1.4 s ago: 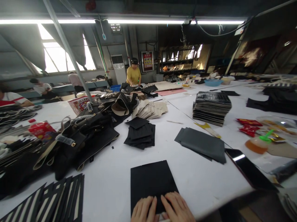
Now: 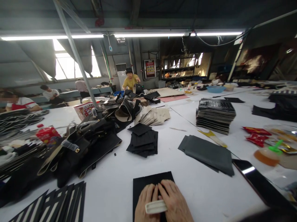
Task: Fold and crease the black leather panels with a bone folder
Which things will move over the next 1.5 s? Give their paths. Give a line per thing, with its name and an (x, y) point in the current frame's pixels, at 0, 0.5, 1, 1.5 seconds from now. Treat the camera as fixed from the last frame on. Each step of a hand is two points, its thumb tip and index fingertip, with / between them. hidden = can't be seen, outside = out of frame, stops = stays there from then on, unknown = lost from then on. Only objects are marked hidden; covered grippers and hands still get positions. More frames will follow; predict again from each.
black leather panel: (153, 194) (155, 197) (154, 197) (153, 200)

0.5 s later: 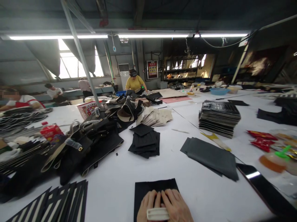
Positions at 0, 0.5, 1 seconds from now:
white bone folder: (158, 214) (157, 204) (159, 207)
left hand: (159, 204)/(159, 193) (159, 199)/(159, 187) (160, 204)/(159, 189)
right hand: (168, 201)/(162, 193) (166, 195)/(161, 186) (168, 199)/(165, 189)

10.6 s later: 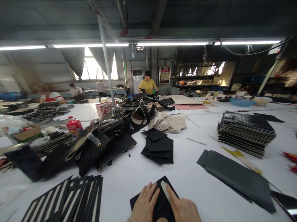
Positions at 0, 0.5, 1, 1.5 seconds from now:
black leather panel: (157, 202) (156, 204) (159, 208) (160, 216)
white bone folder: (167, 192) (157, 181) (169, 203) (179, 190)
left hand: (161, 221)/(159, 189) (163, 218)/(159, 187) (163, 216)/(160, 187) (161, 216)/(161, 196)
right hand: (176, 201)/(167, 186) (166, 189)/(157, 174) (183, 221)/(169, 199) (190, 197)/(180, 180)

